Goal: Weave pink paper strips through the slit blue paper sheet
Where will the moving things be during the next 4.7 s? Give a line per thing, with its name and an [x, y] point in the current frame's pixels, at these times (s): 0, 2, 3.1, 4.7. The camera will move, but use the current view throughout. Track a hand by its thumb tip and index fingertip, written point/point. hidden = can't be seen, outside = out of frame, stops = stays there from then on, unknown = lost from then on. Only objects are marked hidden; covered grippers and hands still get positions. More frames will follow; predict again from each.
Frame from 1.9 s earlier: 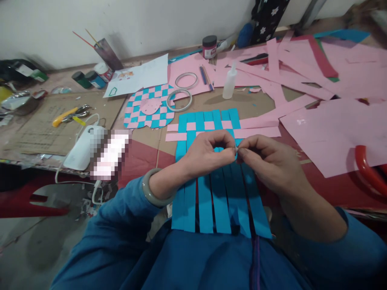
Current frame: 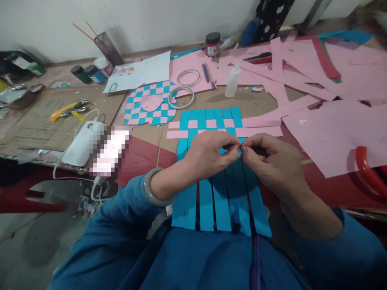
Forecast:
slit blue paper sheet: [215, 174] [215, 174] [215, 174] [215, 163]
small piece of double-sided tape: [241, 147] [256, 184] [254, 194] outside
pink paper strip: [178, 135] [178, 135] [178, 135] [241, 135]
left hand: [236, 145]/[239, 153] [249, 183]/[250, 188] [242, 194]/[252, 201] [221, 142]/[234, 138]
right hand: [243, 148]/[241, 152] [304, 194]/[292, 189] [264, 194]/[261, 207] outside

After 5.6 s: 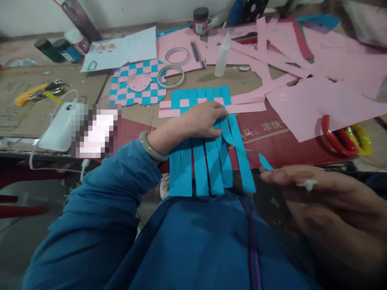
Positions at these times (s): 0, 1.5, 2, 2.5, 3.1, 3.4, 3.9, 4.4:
small piece of double-sided tape: [309, 184] [237, 180] [369, 1] [258, 81] [229, 103] [230, 104] [228, 106] hidden
pink paper strip: [230, 109] [231, 109] [232, 107] [238, 98] [226, 99] [225, 101] [228, 106] [229, 103]
left hand: [217, 129]/[227, 117] [221, 126]/[226, 119] [222, 113]/[220, 115] [222, 98]/[216, 109] [225, 109]/[225, 114] [219, 111]/[225, 113] [215, 102]/[217, 109] [220, 99]/[216, 108]
right hand: [290, 201]/[286, 181] [245, 183]/[242, 175] [300, 79]/outside [235, 118]/[227, 103] [236, 114]/[225, 100] [237, 114]/[226, 101] [238, 114]/[226, 109] [231, 114]/[220, 110]

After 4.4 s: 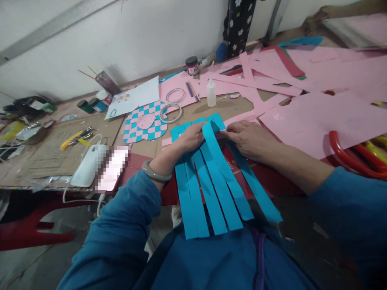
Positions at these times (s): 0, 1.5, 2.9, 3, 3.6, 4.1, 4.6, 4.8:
pink paper strip: [223, 130] [221, 133] [207, 141] stops
left hand: [213, 129]/[211, 136] [216, 144]/[220, 142] [196, 188]/[193, 166] [193, 188]/[192, 168] [196, 185]/[192, 164] [193, 171]/[186, 149] [186, 166]/[179, 146] [186, 166]/[179, 146]
right hand: [228, 139]/[218, 135] [226, 135]/[220, 132] [222, 166]/[216, 144] [221, 168]/[215, 146] [212, 184]/[206, 158] [224, 150]/[224, 129] [214, 158]/[212, 136] [215, 161]/[213, 136]

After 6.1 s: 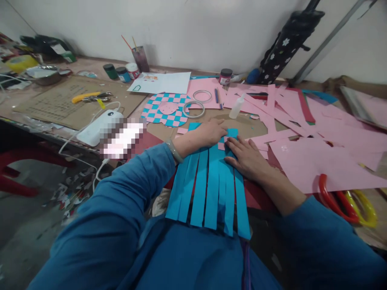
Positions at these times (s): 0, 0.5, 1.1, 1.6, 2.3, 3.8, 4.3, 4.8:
pink paper strip: [221, 146] [221, 146] [221, 146] [221, 146] [221, 146] [221, 146] [221, 146] [190, 142]
right hand: [224, 156]/[225, 143] [223, 155]/[225, 141] [225, 153]/[227, 140] [233, 147]/[233, 136] [231, 159]/[232, 142] [251, 163]/[248, 149] [242, 160]/[239, 145] [197, 156]/[198, 140]

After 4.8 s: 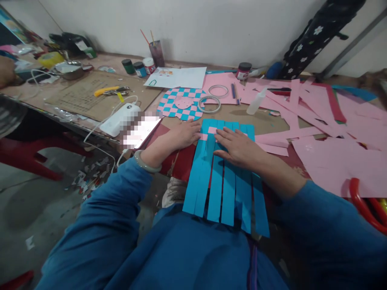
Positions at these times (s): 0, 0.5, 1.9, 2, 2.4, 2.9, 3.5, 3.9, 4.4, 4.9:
pink paper strip: [212, 130] [212, 130] [212, 130] [212, 130] [242, 136] [243, 136] [259, 138] [256, 139] [256, 138] hidden
left hand: [202, 134]/[202, 134] [200, 135]/[199, 135] [191, 132]/[191, 131] [187, 131]/[187, 131] [194, 128]/[193, 125] [194, 123]/[196, 125] [199, 126]/[203, 126] stops
right hand: [212, 151]/[212, 135] [207, 144]/[208, 132] [207, 144]/[208, 132] [207, 144]/[207, 132] [209, 143]/[208, 132] [210, 142]/[208, 132] [213, 132]/[206, 127] [211, 134]/[207, 128] [210, 134]/[207, 127] [218, 135]/[211, 128]

